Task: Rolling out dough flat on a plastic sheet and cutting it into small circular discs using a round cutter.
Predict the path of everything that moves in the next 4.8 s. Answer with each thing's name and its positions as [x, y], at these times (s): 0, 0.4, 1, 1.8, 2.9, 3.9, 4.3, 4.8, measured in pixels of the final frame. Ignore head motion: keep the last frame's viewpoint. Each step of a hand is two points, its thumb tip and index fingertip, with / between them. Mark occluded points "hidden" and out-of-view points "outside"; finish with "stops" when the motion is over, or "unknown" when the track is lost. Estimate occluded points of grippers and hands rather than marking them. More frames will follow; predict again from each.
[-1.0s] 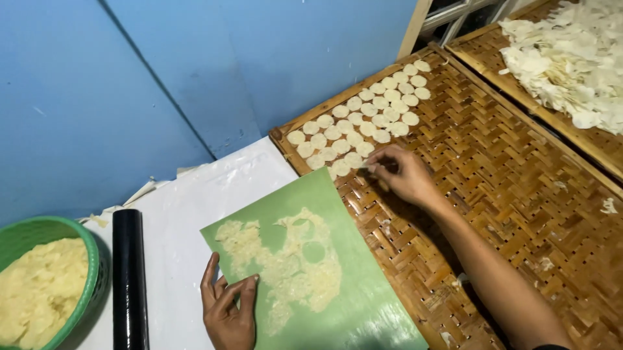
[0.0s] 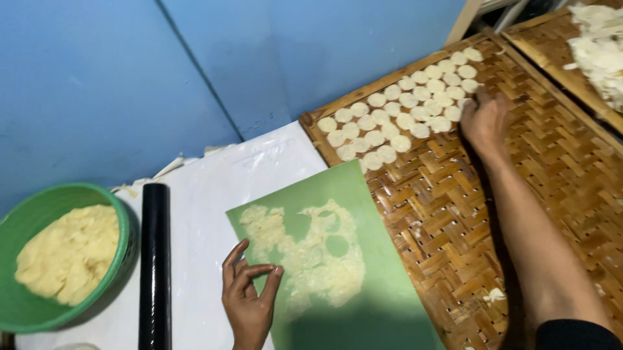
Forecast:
green plastic sheet: [329, 267] [332, 279] [335, 282] [333, 281] [332, 280] [262, 268] [284, 297] [278, 282]
flattened dough scraps: [310, 253] [309, 259] [314, 258] [307, 257] [309, 254] [255, 259] [273, 290] [270, 273]
small dough disc: [466, 105] [439, 125] stops
left hand: [278, 270]/[275, 272] [277, 272]/[274, 273] [274, 268]/[271, 271] [275, 267]/[273, 269] [250, 267]/[239, 256] [177, 258]/[157, 249] [184, 311]/[171, 300] [182, 267]/[169, 258]
right hand: [472, 99]/[477, 86] [375, 183]/[372, 170] [304, 214]/[306, 208] [327, 269]/[318, 257] [319, 222]/[314, 210] [297, 280]/[295, 274] [277, 166]/[271, 152] [277, 146]/[276, 143]

